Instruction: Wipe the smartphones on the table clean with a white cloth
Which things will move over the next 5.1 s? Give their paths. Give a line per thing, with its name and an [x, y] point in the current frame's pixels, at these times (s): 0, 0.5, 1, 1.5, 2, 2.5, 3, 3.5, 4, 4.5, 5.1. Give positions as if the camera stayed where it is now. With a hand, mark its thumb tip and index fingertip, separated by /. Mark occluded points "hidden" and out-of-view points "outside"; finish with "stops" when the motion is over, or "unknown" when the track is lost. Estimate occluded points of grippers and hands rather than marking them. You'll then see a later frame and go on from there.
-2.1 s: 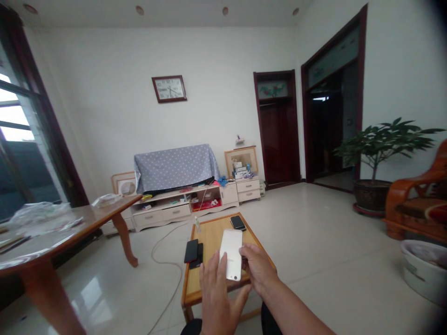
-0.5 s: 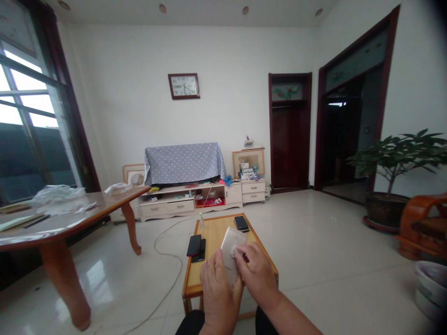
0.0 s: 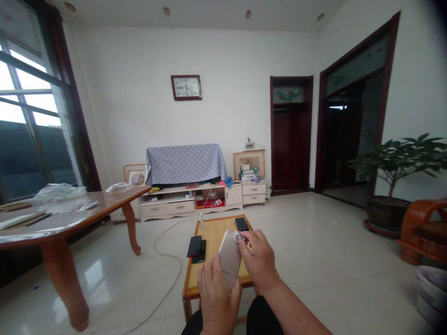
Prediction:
rose gold smartphone: [229, 260] [226, 254] [226, 262] [227, 263] [227, 262] [228, 262] [226, 262] [233, 264] [221, 258] stops
small white cloth: [238, 238] [224, 256] [230, 241] [228, 241] [228, 232] [228, 232] [236, 234] [236, 234] [238, 236] [237, 231] [220, 245]
left hand: [231, 276]/[218, 255] [228, 277]/[218, 257] [229, 278]/[218, 258] [230, 277]/[218, 256] [229, 278]/[218, 256] [225, 281]/[219, 258] [227, 278]/[211, 259] [231, 281]/[220, 260] [224, 274]/[208, 254] stops
right hand: [241, 246]/[237, 242] [233, 252]/[230, 250] [234, 248]/[232, 245] [233, 242]/[231, 241] [232, 237]/[231, 237] [231, 233]/[233, 236] [240, 233]/[236, 231] [238, 235]/[238, 235] [239, 235]/[241, 235] [239, 236]/[237, 235] [227, 247]/[224, 248]

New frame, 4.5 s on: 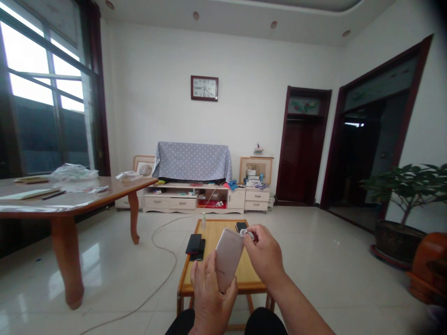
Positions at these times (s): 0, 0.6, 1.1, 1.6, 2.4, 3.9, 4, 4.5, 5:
rose gold smartphone: [227, 260] [224, 260] [225, 262] [228, 259] [226, 265] [229, 245] [229, 244] [230, 242] [228, 247]
small white cloth: [246, 234] [227, 245] [230, 238] [233, 230] [223, 244] [229, 256] [228, 257] [226, 256] [229, 247]
left hand: [228, 276]/[215, 254] [229, 277]/[216, 255] [228, 276]/[217, 254] [228, 276]/[218, 254] [228, 278]/[218, 255] [230, 266]/[224, 250] [230, 264]/[227, 249] [232, 263]/[233, 250] [231, 263]/[230, 247]
right hand: [247, 239]/[245, 238] [234, 248]/[231, 249] [233, 246]/[229, 244] [233, 239]/[230, 237] [229, 245]/[226, 241] [233, 255]/[231, 253] [231, 257]/[229, 255] [227, 254]/[231, 252] [230, 248]/[235, 251]

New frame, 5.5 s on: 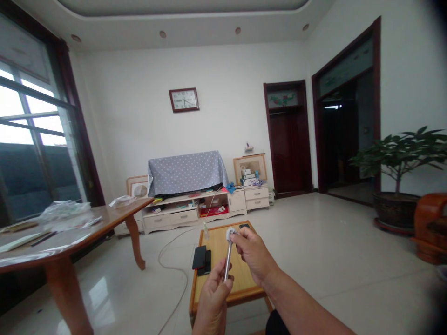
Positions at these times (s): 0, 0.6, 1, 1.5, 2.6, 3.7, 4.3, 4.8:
rose gold smartphone: [228, 258] [229, 262] [230, 265] [228, 276] [238, 281] [225, 275] [243, 282] [240, 281]
small white cloth: [230, 234] [234, 251] [238, 246] [238, 265] [237, 263] [241, 270] [242, 263] [243, 265]
right hand: [231, 238]/[238, 245] [232, 246]/[236, 242] [239, 241]/[240, 244] [241, 261]/[243, 263] [240, 261]/[239, 260] [244, 264]/[242, 265] [246, 259]/[244, 261] [247, 262]/[246, 264]

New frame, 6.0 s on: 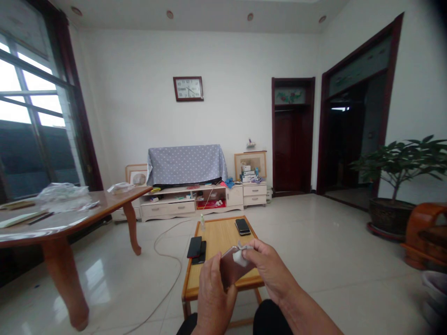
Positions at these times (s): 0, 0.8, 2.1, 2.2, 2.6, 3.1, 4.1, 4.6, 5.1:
rose gold smartphone: [234, 268] [227, 264] [233, 257] [232, 254] [234, 254] [229, 259] [227, 260] [229, 258] [224, 258]
small white cloth: [240, 256] [238, 255] [250, 239] [251, 237] [249, 241] [241, 250] [237, 251] [247, 246] [249, 244]
left hand: [225, 280]/[218, 256] [222, 280]/[215, 253] [220, 258]/[223, 255] [221, 257]/[224, 254] [227, 262]/[229, 258] [230, 266]/[232, 261] [229, 266]/[233, 264] [223, 265]/[225, 261] [210, 258]/[212, 254]
right hand: [244, 253]/[244, 256] [243, 251]/[241, 251] [255, 238]/[248, 238] [256, 236]/[249, 235] [248, 240]/[248, 244] [241, 248]/[242, 254] [235, 252]/[236, 256] [244, 245]/[246, 251] [248, 241]/[247, 243]

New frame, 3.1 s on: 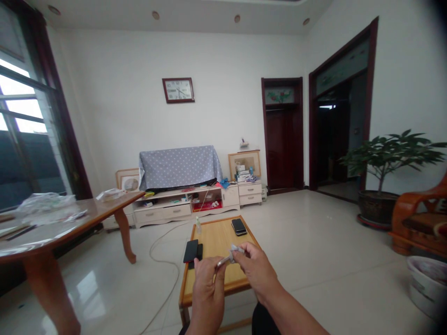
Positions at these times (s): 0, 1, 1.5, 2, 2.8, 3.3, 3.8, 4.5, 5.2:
rose gold smartphone: [223, 262] [221, 263] [223, 261] [218, 261] [169, 295] [169, 303] [191, 295] [201, 297] [210, 282]
small white cloth: [235, 252] [230, 253] [241, 247] [243, 245] [182, 322] [168, 314] [191, 300] [212, 305] [226, 279]
left hand: [224, 269]/[227, 264] [223, 270]/[227, 266] [217, 269]/[220, 264] [203, 263]/[205, 259] [156, 250]/[173, 264] [162, 246]/[172, 267] [183, 243]/[189, 266] [184, 243]/[190, 262] [192, 238]/[200, 248]
right hand: [234, 250]/[236, 256] [228, 254]/[230, 258] [238, 246]/[240, 252] [241, 242]/[241, 244] [174, 323]/[190, 321] [164, 319]/[177, 316] [189, 299]/[197, 298] [209, 299]/[216, 301] [223, 274]/[221, 280]

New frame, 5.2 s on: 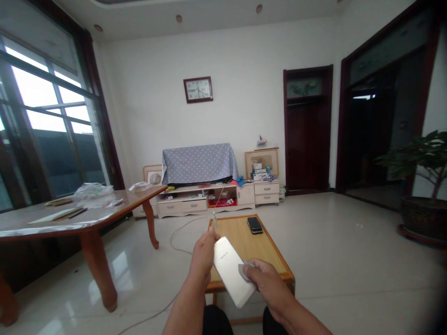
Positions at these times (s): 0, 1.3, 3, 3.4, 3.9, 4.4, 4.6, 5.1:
rose gold smartphone: [231, 271] [245, 255] [248, 254] [251, 265] [252, 274] [254, 280] [251, 278] [254, 273]
small white cloth: [246, 271] [252, 248] [266, 238] [258, 244] [258, 248] [260, 250] [257, 255] [260, 252]
left hand: [214, 229]/[220, 239] [246, 257]/[251, 250] [249, 258]/[250, 250] [249, 256]/[250, 253] [250, 256]/[252, 261] [254, 257]/[256, 261] [252, 258]/[253, 259] [252, 259]/[257, 263]
right hand: [244, 265]/[241, 271] [255, 240]/[255, 246] [269, 233]/[265, 238] [255, 244]/[255, 240] [251, 250]/[254, 247] [250, 251]/[260, 253] [255, 249]/[255, 253] [248, 253]/[257, 257]

